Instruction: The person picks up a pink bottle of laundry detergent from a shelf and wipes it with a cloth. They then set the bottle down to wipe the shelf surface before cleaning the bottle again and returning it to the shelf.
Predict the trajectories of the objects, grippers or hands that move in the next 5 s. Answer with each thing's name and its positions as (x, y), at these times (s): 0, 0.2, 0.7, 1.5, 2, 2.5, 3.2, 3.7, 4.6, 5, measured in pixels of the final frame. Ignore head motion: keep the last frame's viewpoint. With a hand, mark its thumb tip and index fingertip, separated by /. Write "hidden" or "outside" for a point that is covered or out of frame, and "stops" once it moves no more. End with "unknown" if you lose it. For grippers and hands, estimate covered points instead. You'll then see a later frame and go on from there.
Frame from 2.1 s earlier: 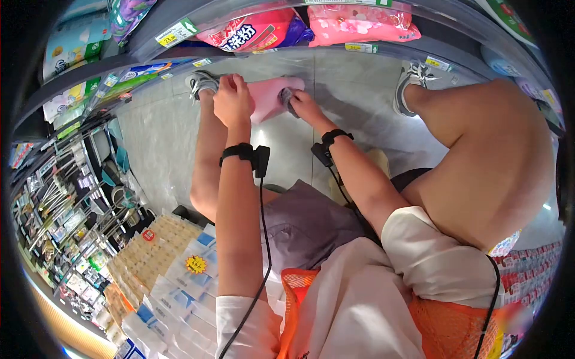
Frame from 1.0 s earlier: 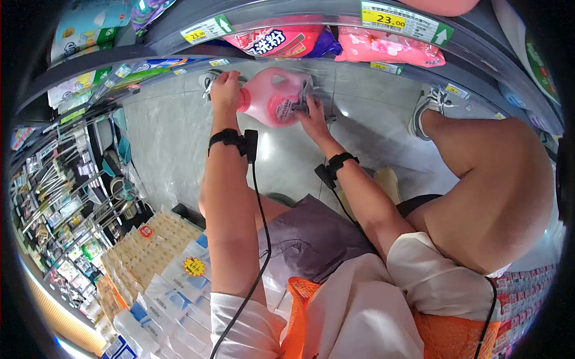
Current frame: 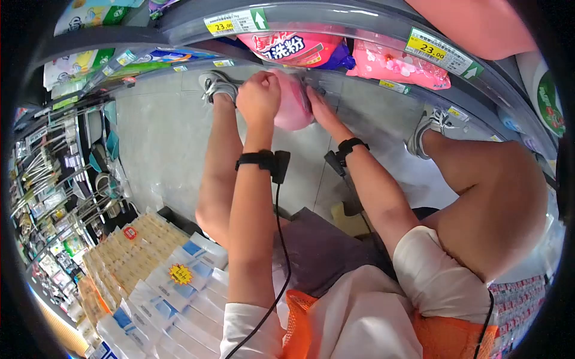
small pink detergent bottle with pink cap: (291, 101) (277, 100) (270, 99) (263, 103) (272, 103) (275, 100) (280, 115) (317, 127) (321, 137) (317, 129)
gray striped cloth: (310, 94) (293, 85) (290, 121) (298, 90) (303, 118) (279, 113) (298, 100) (318, 118) (351, 153) (353, 179)
left hand: (271, 76)/(269, 75) (255, 81)/(256, 80) (229, 93)/(234, 89) (229, 92)/(234, 87) (232, 92)/(238, 88) (238, 98)/(241, 93) (249, 121)/(245, 113) (314, 123)/(315, 116) (315, 146)/(318, 123) (285, 152)/(285, 118)
right hand: (308, 90)/(303, 89) (286, 99)/(285, 86) (278, 142)/(278, 120) (278, 95)/(283, 81) (290, 122)/(301, 111) (271, 103)/(276, 89) (291, 108)/(295, 89) (330, 129)/(325, 116) (330, 158)/(329, 143) (322, 167)/(322, 149)

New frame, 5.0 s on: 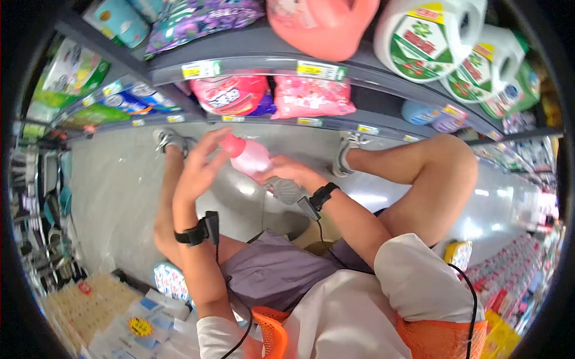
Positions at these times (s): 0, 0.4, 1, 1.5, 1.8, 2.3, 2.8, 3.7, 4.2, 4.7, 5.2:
small pink detergent bottle with pink cap: (252, 158) (344, 131) (367, 112) (365, 103) (371, 107) (376, 107) (378, 99) stops
gray striped cloth: (286, 189) (342, 172) (370, 127) (374, 113) (389, 119) (394, 121) (379, 125) (239, 151) (240, 149) (260, 138) (255, 137)
left hand: (230, 150)/(229, 130) (261, 172)/(263, 149) (268, 176)/(268, 158) (265, 174)/(264, 158) (270, 173)/(268, 157) (272, 175)/(271, 159) (268, 177)/(265, 161) (235, 160)/(231, 148) (233, 153)/(229, 140) (206, 282)/(197, 277) (287, 300)/(235, 296)
right hand: (259, 181)/(257, 172) (337, 143)/(336, 141) (373, 98)/(374, 95) (383, 82)/(389, 75) (397, 87)/(403, 81) (398, 87)/(405, 82) (394, 109)/(406, 112) (242, 153)/(236, 134) (244, 153)/(239, 136) (263, 136)/(260, 128) (261, 135)/(258, 125)

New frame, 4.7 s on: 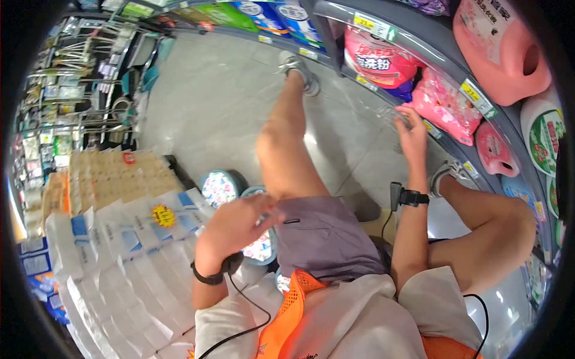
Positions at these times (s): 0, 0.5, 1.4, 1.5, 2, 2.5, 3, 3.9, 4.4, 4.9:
gray striped cloth: (393, 118) (389, 115) (386, 125) (385, 128) (385, 127) (377, 132) (345, 220) (345, 235) stops
left hand: (282, 220)/(272, 210) (325, 272)/(284, 243) (317, 249)/(299, 228) (317, 249)/(300, 231) (313, 245)/(300, 230) (299, 249)/(283, 237) (303, 267)/(295, 253) (301, 271)/(294, 253) (301, 272)/(298, 257) (300, 274)/(296, 259)
right hand: (397, 119)/(397, 109) (396, 116)/(396, 106) (389, 117)/(389, 107) (388, 118)/(388, 108) (386, 118)/(386, 109) (380, 120)/(379, 111) (326, 235)/(335, 222) (321, 246)/(333, 234) stops

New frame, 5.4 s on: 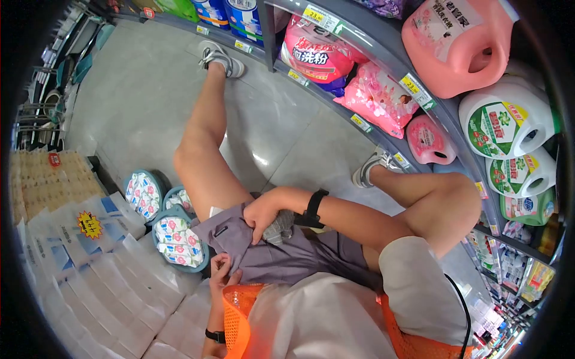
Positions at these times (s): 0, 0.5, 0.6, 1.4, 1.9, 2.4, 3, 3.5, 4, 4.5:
gray striped cloth: (279, 228) (279, 226) (279, 227) (278, 226) (278, 225) (278, 226) (290, 150) (307, 60) (311, 50) (250, 70)
left hand: (240, 272)/(233, 256) (299, 343)/(321, 334) (320, 353)/(349, 347) outside/(382, 356) outside/(388, 354) (321, 315)/(373, 288) (289, 173)/(287, 123) (285, 58)/(290, 42) (300, 51)/(287, 40) (247, 43)/(252, 32)
right hand: (257, 244)/(265, 230) (253, 242)/(263, 232) (254, 245)/(264, 236) (254, 244)/(265, 236) (255, 245)/(265, 236) (257, 241)/(263, 231) (310, 156)/(277, 152) (326, 66)/(326, 44) (314, 54)/(315, 15) (351, 221)/(317, 181)

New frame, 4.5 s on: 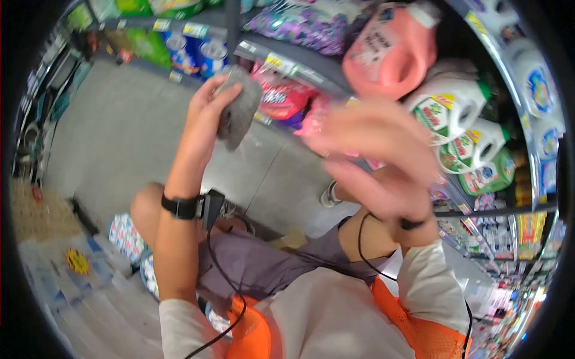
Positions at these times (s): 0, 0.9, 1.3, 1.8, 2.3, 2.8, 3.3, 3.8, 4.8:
gray striped cloth: (238, 106) (252, 104) (260, 108) (261, 112) (263, 112) (272, 97) (300, 99) (281, 87) (246, 77)
left hand: (237, 86)/(238, 78) (246, 84)/(248, 80) (256, 91)/(256, 85) (260, 95)/(260, 89) (257, 97)/(257, 90) (258, 94)/(255, 70) (292, 115)/(294, 88) (285, 92)/(281, 72) (238, 71)/(246, 63)
right hand: (319, 166)/(298, 142) (284, 234)/(262, 233) (249, 217)/(227, 218) (443, 285)/(437, 311) (350, 247)/(321, 262) (281, 119)/(285, 95) (303, 81)/(301, 69) (324, 74)/(329, 39) (394, 46)/(401, 61)

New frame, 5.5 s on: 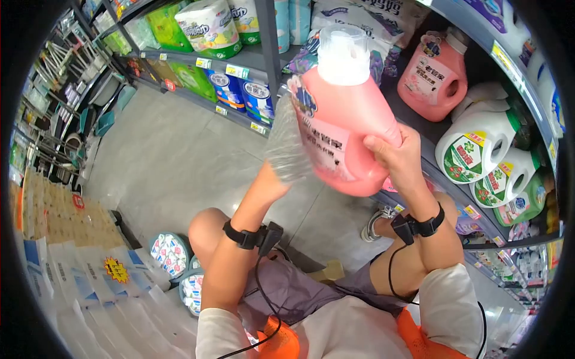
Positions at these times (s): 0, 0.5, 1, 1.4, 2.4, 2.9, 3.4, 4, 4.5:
gray striped cloth: (287, 142) (270, 138) (320, 178) (308, 161) (324, 184) (300, 156) (321, 174) (290, 176) (283, 178)
large pink detergent bottle with white cap: (346, 121) (329, 148) (332, 131) (328, 137) (335, 132) (334, 143) (336, 153) (300, 170) (287, 186)
left hand: (302, 154)/(294, 123) (287, 127)/(283, 110) (339, 189)/(341, 183) (343, 184)/(347, 176) (343, 202)/(348, 190) (339, 188)/(336, 157) (344, 197)/(350, 176) (303, 197)/(303, 174) (290, 197)/(296, 180)
right hand: (363, 141)/(363, 130) (343, 167)/(341, 159) (342, 141)/(347, 155) (350, 137)/(341, 164) (395, 121)/(351, 159) (382, 130)/(354, 172) (372, 130)/(344, 168) (301, 146)/(283, 158) (295, 168)/(284, 176)

